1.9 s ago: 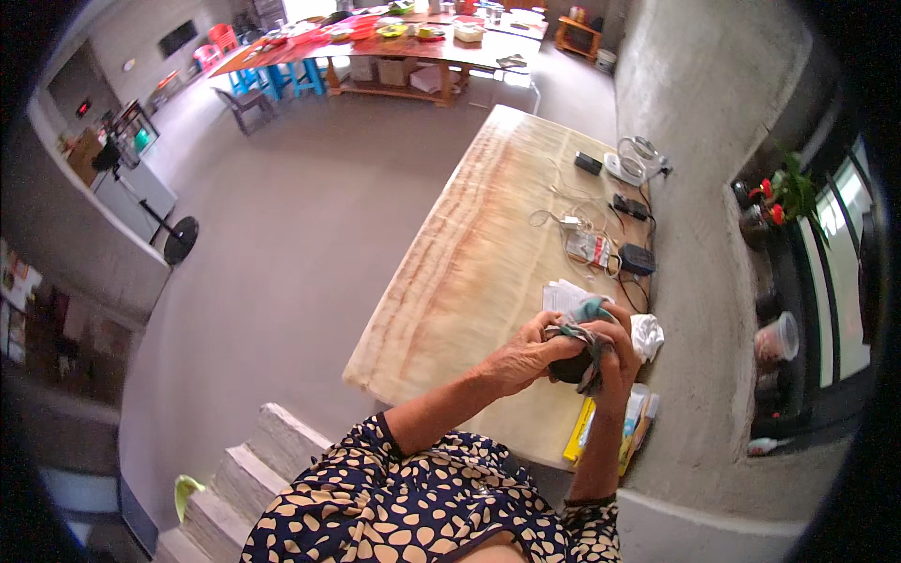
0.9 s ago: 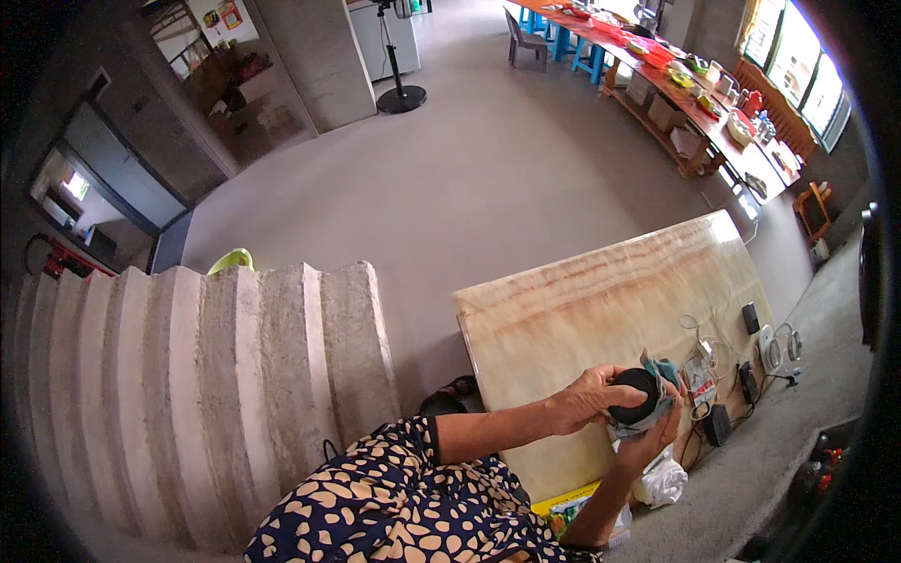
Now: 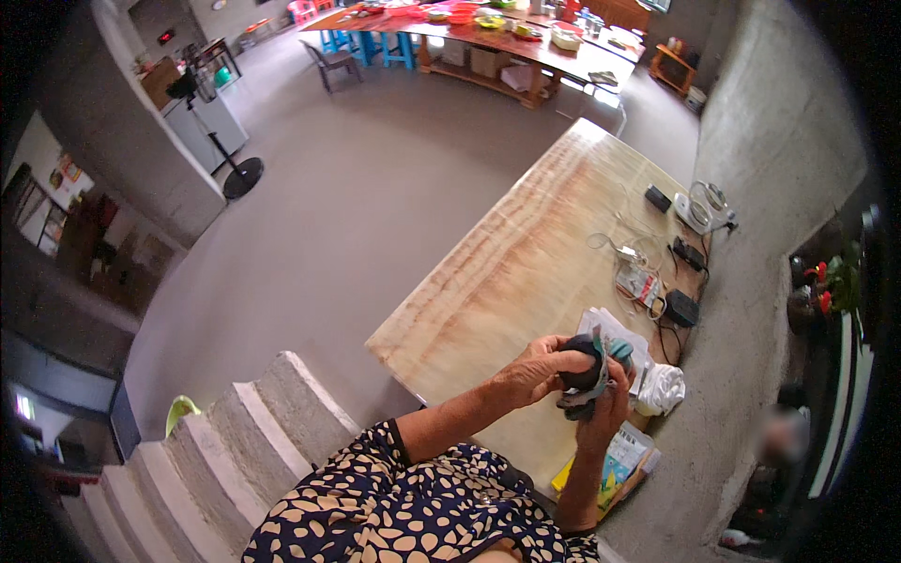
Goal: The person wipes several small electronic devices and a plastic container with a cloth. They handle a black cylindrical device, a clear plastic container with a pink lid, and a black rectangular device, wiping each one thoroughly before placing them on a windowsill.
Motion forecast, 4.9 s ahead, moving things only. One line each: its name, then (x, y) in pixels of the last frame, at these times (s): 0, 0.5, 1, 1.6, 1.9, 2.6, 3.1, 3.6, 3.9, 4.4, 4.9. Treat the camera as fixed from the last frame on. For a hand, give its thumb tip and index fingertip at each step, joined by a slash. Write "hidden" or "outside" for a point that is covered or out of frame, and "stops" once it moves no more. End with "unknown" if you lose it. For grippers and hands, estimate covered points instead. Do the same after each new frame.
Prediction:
gray and teal cloth: (602, 373) (602, 347) (600, 343) (619, 402) (602, 391) (577, 432) (599, 460) (668, 457) (660, 447) (672, 454) (684, 461)
small black cylindrical jar: (580, 362) (588, 369) (584, 362) (598, 401) (587, 413) (595, 407) (609, 437) (666, 427) (686, 429) (698, 428) (714, 421)
left hand: (586, 363)/(588, 347) (589, 398)/(605, 353) (581, 387)/(580, 317) (591, 419)/(616, 380) (579, 439)/(616, 366) (592, 417)/(609, 393) (612, 433)/(620, 426) (663, 419)/(665, 440) (678, 416)/(677, 441) (694, 422)/(693, 429) (709, 440)/(710, 410)
right hand: (609, 385)/(603, 364) (609, 354)/(594, 347) (616, 345)/(603, 333) (614, 412)/(624, 393) (585, 408)/(586, 393) (598, 433)/(616, 418) (633, 469)/(637, 454) (641, 453)/(669, 446) (640, 458)/(656, 446) (686, 453)/(689, 437) (703, 466)/(703, 455)

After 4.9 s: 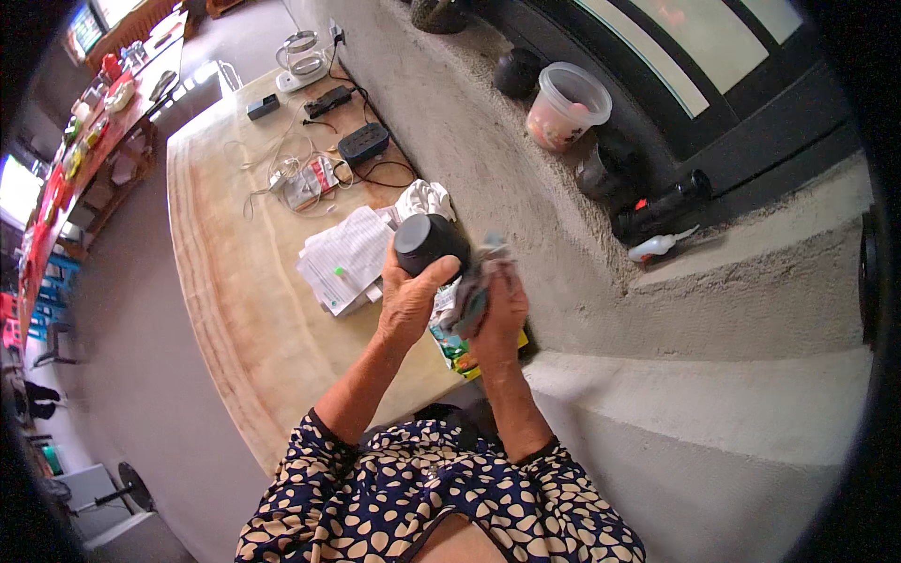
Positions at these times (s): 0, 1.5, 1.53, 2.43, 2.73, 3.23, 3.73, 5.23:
gray and teal cloth: (472, 293) (572, 246) (573, 246) (570, 248) (575, 248) (469, 243) (464, 295) (392, 375)
small black cylindrical jar: (429, 246) (469, 35) stops
small black cylindrical jar: (517, 73) (517, 73) (517, 73) (503, 75) (457, 166) (455, 280) (446, 320) (351, 389)
left hand: (455, 263)/(428, 226) (487, 49)/(452, 26) (489, 49)/(453, 26) (521, 97)/(491, 64) (482, 188)/(446, 146) (493, 298)/(470, 250) (484, 330)/(476, 277) (367, 410)/(362, 338)
right hand: (499, 269)/(487, 256) (560, 253)/(576, 252) (560, 253)/(576, 253) (559, 265)/(573, 251) (564, 260)/(581, 243) (475, 245)/(478, 232) (462, 319)/(464, 279) (408, 360)/(394, 336)

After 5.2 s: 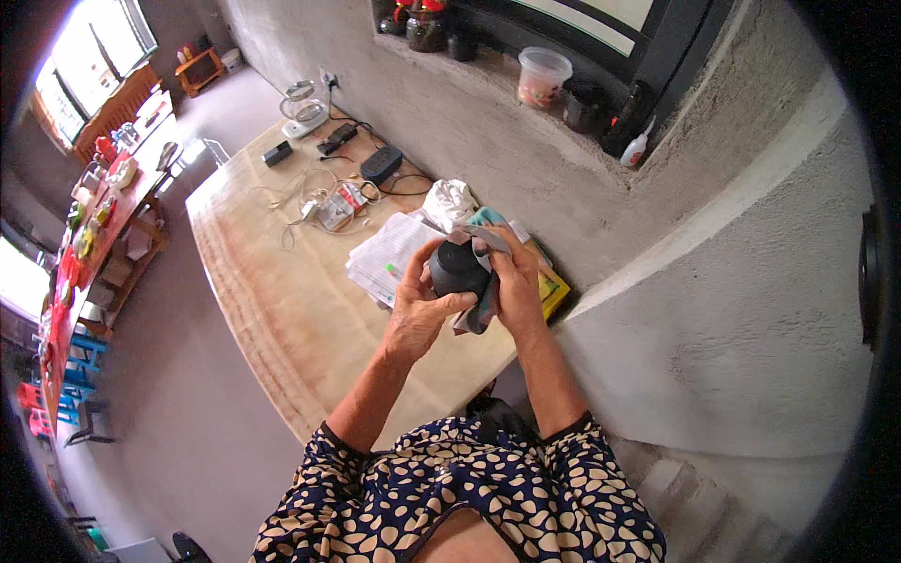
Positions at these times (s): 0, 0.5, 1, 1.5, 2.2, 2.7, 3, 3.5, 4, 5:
gray and teal cloth: (483, 267) (450, 321) (406, 360) (471, 354) (435, 327) (441, 315) (420, 320) (433, 369) (459, 348) (471, 345)
small black cylindrical jar: (458, 270) (413, 302) (456, 375) (450, 350) (414, 315) (416, 301) (440, 342) (480, 371) (449, 345) (460, 324)
left hand: (472, 295)/(452, 247) (409, 315)/(418, 286) (451, 397)/(450, 336) (452, 374)/(437, 314) (416, 340)/(394, 290) (415, 323)/(418, 290) (436, 360)/(440, 329) (462, 393)/(436, 314) (434, 362)/(434, 313) (429, 304)/(448, 303)
right hand: (493, 250)/(478, 232) (442, 334)/(435, 310) (428, 388)/(411, 372) (478, 368)/(460, 340) (437, 314)/(431, 288) (442, 320)/(438, 282) (433, 310)/(409, 303) (447, 368)/(434, 371) (464, 350)/(458, 331) (451, 297)/(432, 295)

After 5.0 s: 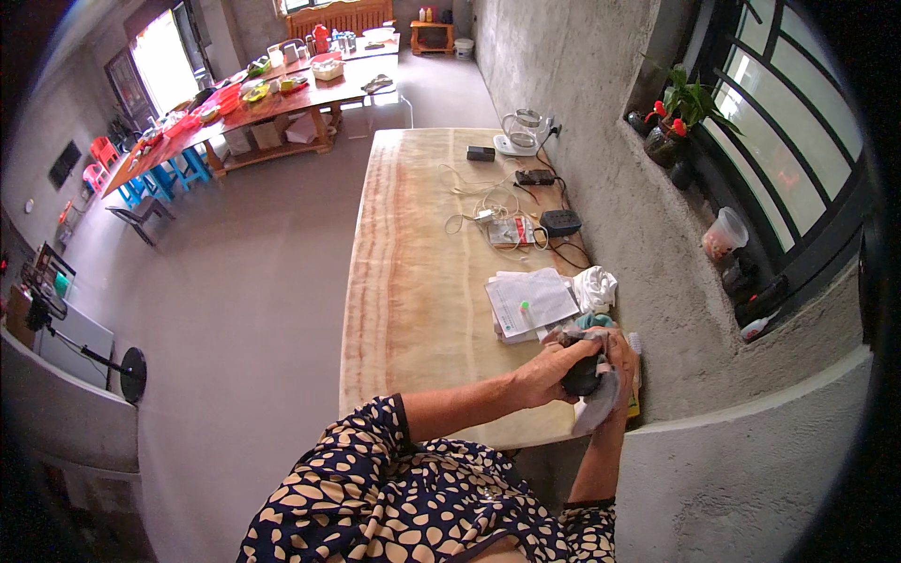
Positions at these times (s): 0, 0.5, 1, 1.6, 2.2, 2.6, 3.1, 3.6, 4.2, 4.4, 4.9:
gray and teal cloth: (598, 387) (581, 364) (602, 362) (589, 360) (566, 368) (516, 374) (491, 366) (498, 358) (483, 347) (498, 343) (477, 345)
small black cylindrical jar: (580, 374) (562, 362) (578, 363) (570, 383) (537, 388) (503, 399) (476, 379) (475, 349) (470, 332) (467, 342) (447, 333)
left hand: (594, 339)/(599, 348) (573, 315)/(575, 325) (593, 343)/(588, 352) (586, 362)/(585, 370) (554, 368)/(556, 370) (520, 377)/(528, 375) (486, 355)/(500, 358) (482, 341)/(495, 339) (456, 322)/(478, 326) (470, 333)/(466, 328) (452, 324)/(431, 316)
right hand: (613, 343)/(594, 335) (542, 369)/(591, 343) (598, 332)/(590, 320) (597, 354)/(577, 342) (575, 358)/(563, 357) (530, 371)/(518, 344) (506, 356)/(508, 343) (512, 341)/(516, 322) (476, 365)/(506, 342) (495, 347)/(509, 327) (487, 335)/(461, 320)

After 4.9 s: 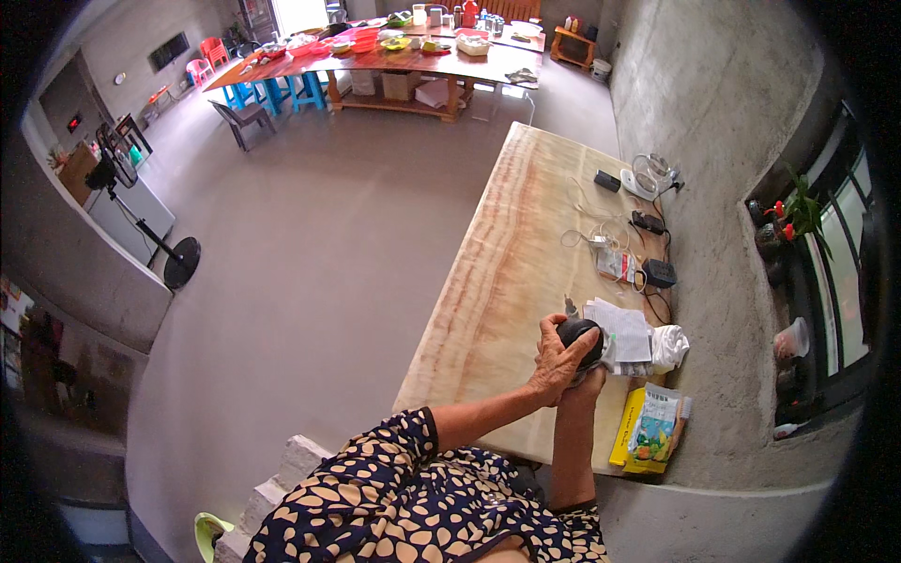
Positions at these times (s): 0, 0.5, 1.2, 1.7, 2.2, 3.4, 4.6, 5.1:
gray and teal cloth: (591, 359) (602, 380) (593, 367) (603, 350) (589, 389) (613, 445) (593, 431) (596, 408)
small black cylindrical jar: (580, 339) (593, 349) (576, 360) (578, 353) (604, 365) (597, 422) (624, 401) (637, 369)
left hand: (594, 333)/(565, 319) (599, 337)/(586, 331) (580, 344)/(567, 339) (581, 334)/(587, 340) (601, 346)/(607, 343) (599, 430)/(601, 380) (618, 426)/(638, 372) (639, 390)/(638, 352)
right hand: (604, 353)/(584, 332) (610, 366)/(602, 350) (601, 357)/(575, 342) (604, 359)/(624, 341) (572, 406)/(577, 395) (618, 439)/(625, 427) (651, 395)/(628, 372) (620, 402)/(615, 382)

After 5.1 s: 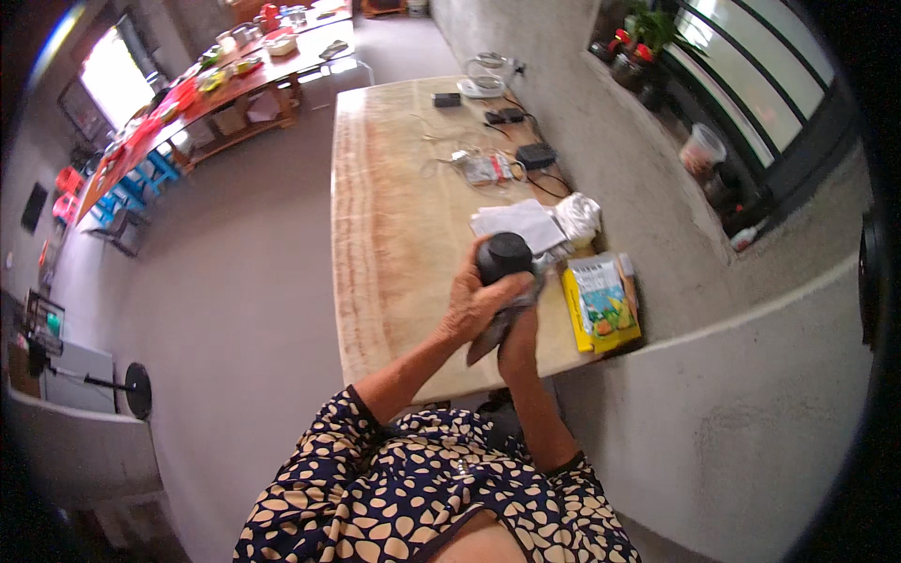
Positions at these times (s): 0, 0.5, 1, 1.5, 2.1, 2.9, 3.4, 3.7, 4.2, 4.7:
gray and teal cloth: (504, 317) (571, 252) (594, 303) (636, 262) (639, 252) (645, 303) (645, 306) (655, 301) (675, 220) (662, 227)
small black cylindrical jar: (504, 260) (548, 260) (611, 254) (625, 210) (645, 163) (666, 116) stops
clear plastic container with pink and red contents: (701, 149) (701, 149) (701, 149) (701, 149) (701, 149) (701, 149) (703, 152) (686, 155) (649, 196) (616, 209)
left hand: (527, 279)/(507, 242) (565, 286)/(546, 238) (621, 282)/(600, 231) (636, 220)/(609, 198) (659, 177)/(635, 155) (678, 128)/(653, 104) (707, 176)/(692, 140) (694, 184)/(676, 145) (662, 234)/(633, 177) (633, 252)/(600, 185)
right hand: (524, 299)/(511, 281) (581, 262)/(579, 243) (627, 265)/(605, 244) (647, 246)/(638, 237) (646, 245)/(640, 237) (651, 294)/(645, 291) (649, 299)/(647, 289) (663, 292)/(662, 283) (666, 235)/(673, 220) (638, 257)/(651, 218)

